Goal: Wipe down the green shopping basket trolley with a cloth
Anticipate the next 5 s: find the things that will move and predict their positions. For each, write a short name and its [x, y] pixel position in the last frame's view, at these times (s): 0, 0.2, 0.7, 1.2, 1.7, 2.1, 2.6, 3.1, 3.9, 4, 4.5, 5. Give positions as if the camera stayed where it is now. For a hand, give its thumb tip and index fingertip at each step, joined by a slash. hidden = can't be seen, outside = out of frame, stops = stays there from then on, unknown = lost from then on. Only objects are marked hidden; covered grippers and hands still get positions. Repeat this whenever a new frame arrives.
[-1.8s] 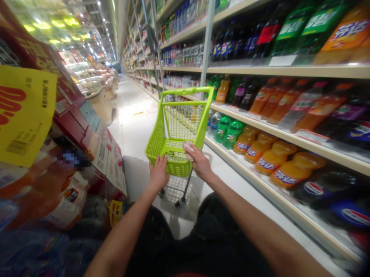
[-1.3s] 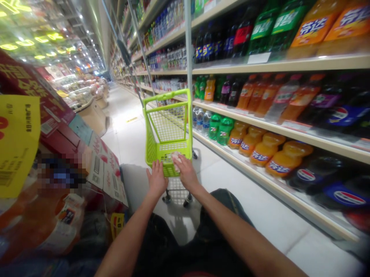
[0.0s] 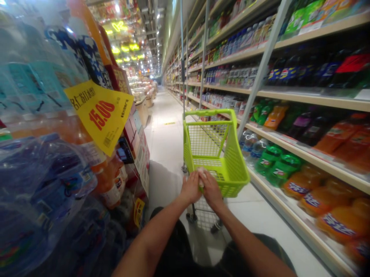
green shopping basket trolley: [212, 156] [212, 156] [210, 155] [211, 154] [210, 151] [203, 148] [200, 151] [197, 147] [201, 145] [200, 146] [199, 145] [202, 144]
white patterned cloth: [201, 172] [212, 175] [210, 175] [197, 171] [197, 168] [209, 166] [210, 170] [195, 165] [192, 160] [192, 161] [198, 167] [206, 170]
left hand: [228, 185]/[226, 169] [226, 185]/[226, 169] [223, 180]/[225, 166] [224, 179]/[223, 163] [223, 175]/[222, 160] [217, 173]/[222, 162] [217, 177]/[220, 165] [215, 177]/[219, 164] [207, 167]/[213, 155] [207, 168]/[213, 154] [211, 171]/[218, 159] [216, 175]/[223, 164]
right hand: [235, 178]/[228, 168] [242, 179]/[237, 169] [244, 178]/[237, 169] [231, 175]/[225, 166] [231, 171]/[225, 163] [242, 171]/[236, 165] [244, 172]/[237, 166] [231, 172]/[224, 166] [220, 170]/[214, 166] [219, 172]/[213, 168] [230, 178]/[224, 172] [238, 184]/[232, 177]

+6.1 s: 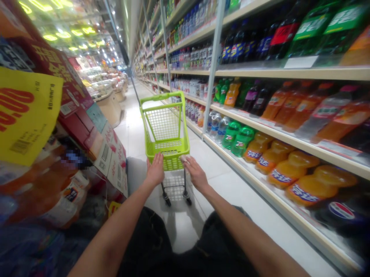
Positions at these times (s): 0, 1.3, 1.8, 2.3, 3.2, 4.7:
green shopping basket trolley: [166, 137] [168, 144] [167, 143] [165, 143] [163, 162] [172, 169]
white patterned cloth: [184, 159] [162, 167] [156, 169] [165, 163] [194, 169] [193, 193]
left hand: [189, 166]/[192, 151] [184, 166]/[186, 153] [176, 166]/[181, 153] [180, 165]/[187, 154] [203, 186]/[205, 171] [217, 179]/[210, 173]
right hand: [217, 164]/[212, 158] [197, 168]/[189, 162] [191, 170]/[184, 166] [200, 165]/[193, 159] [229, 164]/[221, 158] [233, 188]/[224, 180]

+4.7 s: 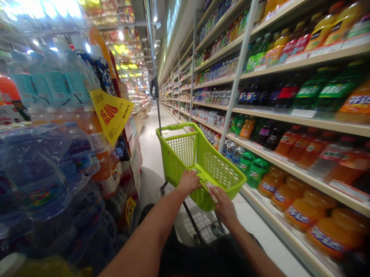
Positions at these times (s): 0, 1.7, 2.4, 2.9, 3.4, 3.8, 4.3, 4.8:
green shopping basket trolley: [197, 167] [191, 175] [186, 173] [186, 170] [187, 172] [189, 173] [189, 173] [191, 170]
white patterned cloth: [210, 189] hidden [202, 169] [173, 159] [156, 155] [167, 155] [174, 159] [177, 159]
left hand: [232, 181]/[227, 176] [202, 170]/[207, 157] [195, 167]/[196, 154] [187, 166]/[192, 155] [176, 162]/[179, 149] [185, 164]/[189, 152] [194, 166]/[197, 156] [200, 167]/[204, 159]

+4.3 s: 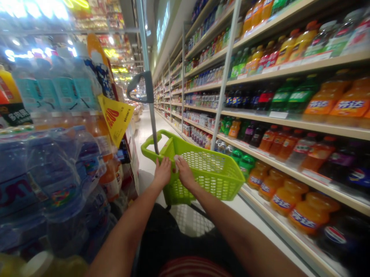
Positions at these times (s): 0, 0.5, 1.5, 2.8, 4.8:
green shopping basket trolley: [193, 172] [194, 169] [194, 163] [195, 166] [195, 167]
white patterned cloth: [176, 160] [179, 159] [189, 158] [227, 169] [215, 168]
left hand: [197, 165]/[199, 155] [203, 166]/[205, 158] [213, 169]/[215, 159] [211, 170]/[214, 159] [213, 174]/[214, 160]
right hand: [210, 164]/[205, 156] [213, 164]/[207, 157] [218, 167]/[216, 159] [258, 173]/[252, 167] [250, 174]/[242, 165]

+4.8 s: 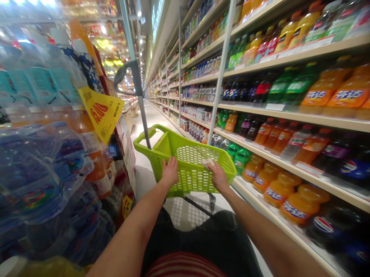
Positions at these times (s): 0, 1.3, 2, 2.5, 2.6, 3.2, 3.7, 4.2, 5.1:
green shopping basket trolley: [186, 164] [187, 168] [187, 168] [188, 170] [188, 169] [190, 173] [186, 170] [185, 173] [187, 168]
white patterned cloth: [209, 164] [169, 161] [160, 169] [149, 157] [144, 145] [157, 160] [157, 133] [142, 119] [152, 136]
left hand: [205, 171]/[207, 156] [206, 158]/[204, 155] [195, 157]/[195, 160] [182, 152]/[180, 145] [173, 142]/[170, 131] [182, 153]/[187, 148] [185, 145]/[180, 130] [181, 155]/[181, 140] [186, 135]/[186, 134]
right hand: [243, 169]/[235, 160] [204, 161]/[203, 157] [197, 165]/[192, 158] [196, 168]/[191, 161] [199, 166]/[194, 161] [198, 166]/[193, 162] [185, 128]/[186, 119] [174, 125]/[167, 114] [183, 132]/[178, 124]

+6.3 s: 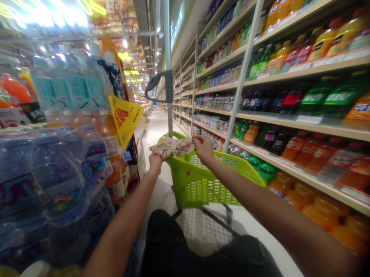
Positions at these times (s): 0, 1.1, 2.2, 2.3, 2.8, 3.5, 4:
white patterned cloth: [172, 147] [184, 195] [199, 197] [199, 199] [212, 198] [186, 171] [178, 135]
left hand: [191, 148]/[192, 147] [194, 168]/[189, 164] [224, 182]/[219, 173] [223, 183]/[220, 178] [233, 199]/[231, 182] [222, 180]/[221, 165] [200, 157]/[200, 144]
right hand: [222, 135]/[220, 135] [228, 195]/[225, 189] [226, 176]/[224, 176] [225, 177]/[224, 179] [228, 184]/[226, 180] [214, 175]/[213, 161] [213, 135]/[207, 126]

